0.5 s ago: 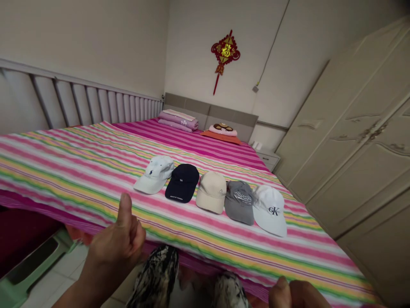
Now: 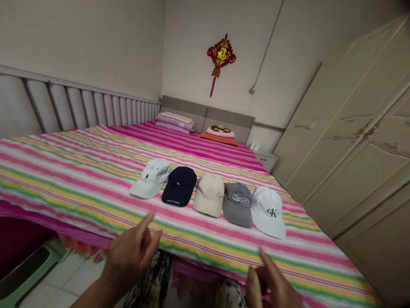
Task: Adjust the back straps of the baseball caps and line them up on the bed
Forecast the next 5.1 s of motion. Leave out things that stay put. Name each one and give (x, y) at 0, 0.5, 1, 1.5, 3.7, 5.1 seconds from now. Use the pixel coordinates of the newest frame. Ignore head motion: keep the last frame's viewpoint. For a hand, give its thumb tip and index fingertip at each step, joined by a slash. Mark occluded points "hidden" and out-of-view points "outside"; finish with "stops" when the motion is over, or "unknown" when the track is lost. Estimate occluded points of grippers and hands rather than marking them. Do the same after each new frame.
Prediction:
white CK baseball cap: (268, 211) (268, 211) (268, 211) hidden (225, 267) (225, 303)
left hand: (158, 234)/(156, 213) (166, 255)/(158, 261) (167, 264)/(162, 270) (167, 264)/(161, 270) (222, 235)/(228, 229) (222, 256)/(220, 256)
right hand: (250, 269)/(258, 248) (232, 251)/(234, 262) (269, 237)/(273, 237) unknown

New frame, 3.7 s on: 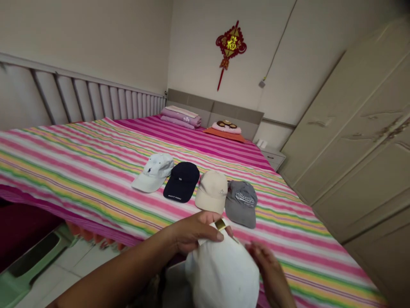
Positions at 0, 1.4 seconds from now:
white CK baseball cap: (224, 272) outside
left hand: (222, 238)/(230, 232) (222, 260)/(219, 260)
right hand: (256, 249)/(252, 243) (234, 249)/(238, 264)

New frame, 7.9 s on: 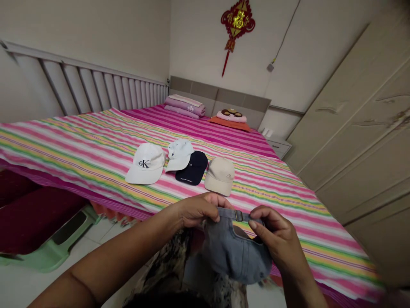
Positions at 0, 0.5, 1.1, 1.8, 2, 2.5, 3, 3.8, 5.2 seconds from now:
gray baseball cap with script lettering: (236, 248) (215, 266) (215, 253) (216, 250) (218, 252) (218, 251) (217, 258) (216, 265) (206, 250)
left hand: (219, 221)/(235, 214) (229, 224)/(228, 216) (229, 222)/(227, 215) (223, 219)/(225, 218) (222, 217)/(223, 218) (226, 222)/(226, 221) (228, 224)/(225, 220) (228, 227)/(225, 224) (194, 197)/(192, 200)
right hand: (249, 219)/(252, 216) (241, 225)/(231, 210) (244, 216)/(237, 212) (235, 220)/(230, 223) (234, 220)/(231, 224) (235, 220)/(235, 233) (235, 224)/(228, 213) (239, 222)/(238, 226) (243, 207)/(240, 221)

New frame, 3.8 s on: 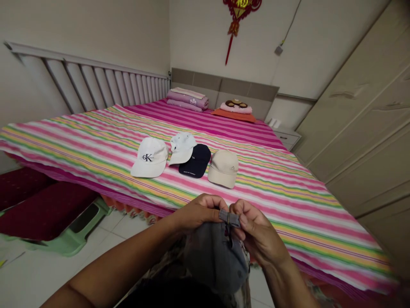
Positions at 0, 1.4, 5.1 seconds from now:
gray baseball cap with script lettering: (217, 253) (204, 237) (150, 154)
left hand: (228, 217)/(226, 214) (194, 188)/(193, 191) (143, 172)/(142, 169)
right hand: (239, 213)/(239, 217) (245, 197)/(242, 211) (217, 218)/(217, 224)

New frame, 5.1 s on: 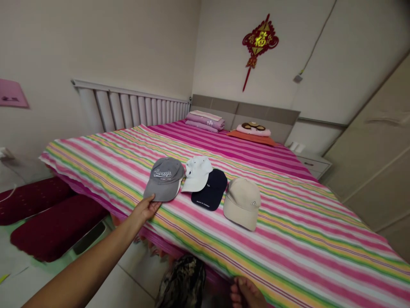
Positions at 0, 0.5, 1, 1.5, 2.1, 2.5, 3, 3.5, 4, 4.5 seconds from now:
beige baseball cap: (243, 203) (243, 203) (257, 221) outside outside outside outside outside outside outside
left hand: (155, 196)/(155, 193) (165, 220)/(165, 219) (207, 223)/(215, 227) (238, 268)/(250, 251) (244, 284)/(243, 269) (245, 283)/(247, 272) (246, 284)/(245, 279) (240, 274)/(241, 266) (222, 241)/(221, 241) (195, 237)/(207, 249)
right hand: (236, 276)/(235, 281) (249, 220)/(248, 222) (264, 262)/(264, 252) outside/(275, 287) (263, 297)/(263, 297) (272, 285)/outside (265, 293)/outside (276, 279)/(279, 296) (264, 305)/(249, 291) (270, 261)/(254, 252)

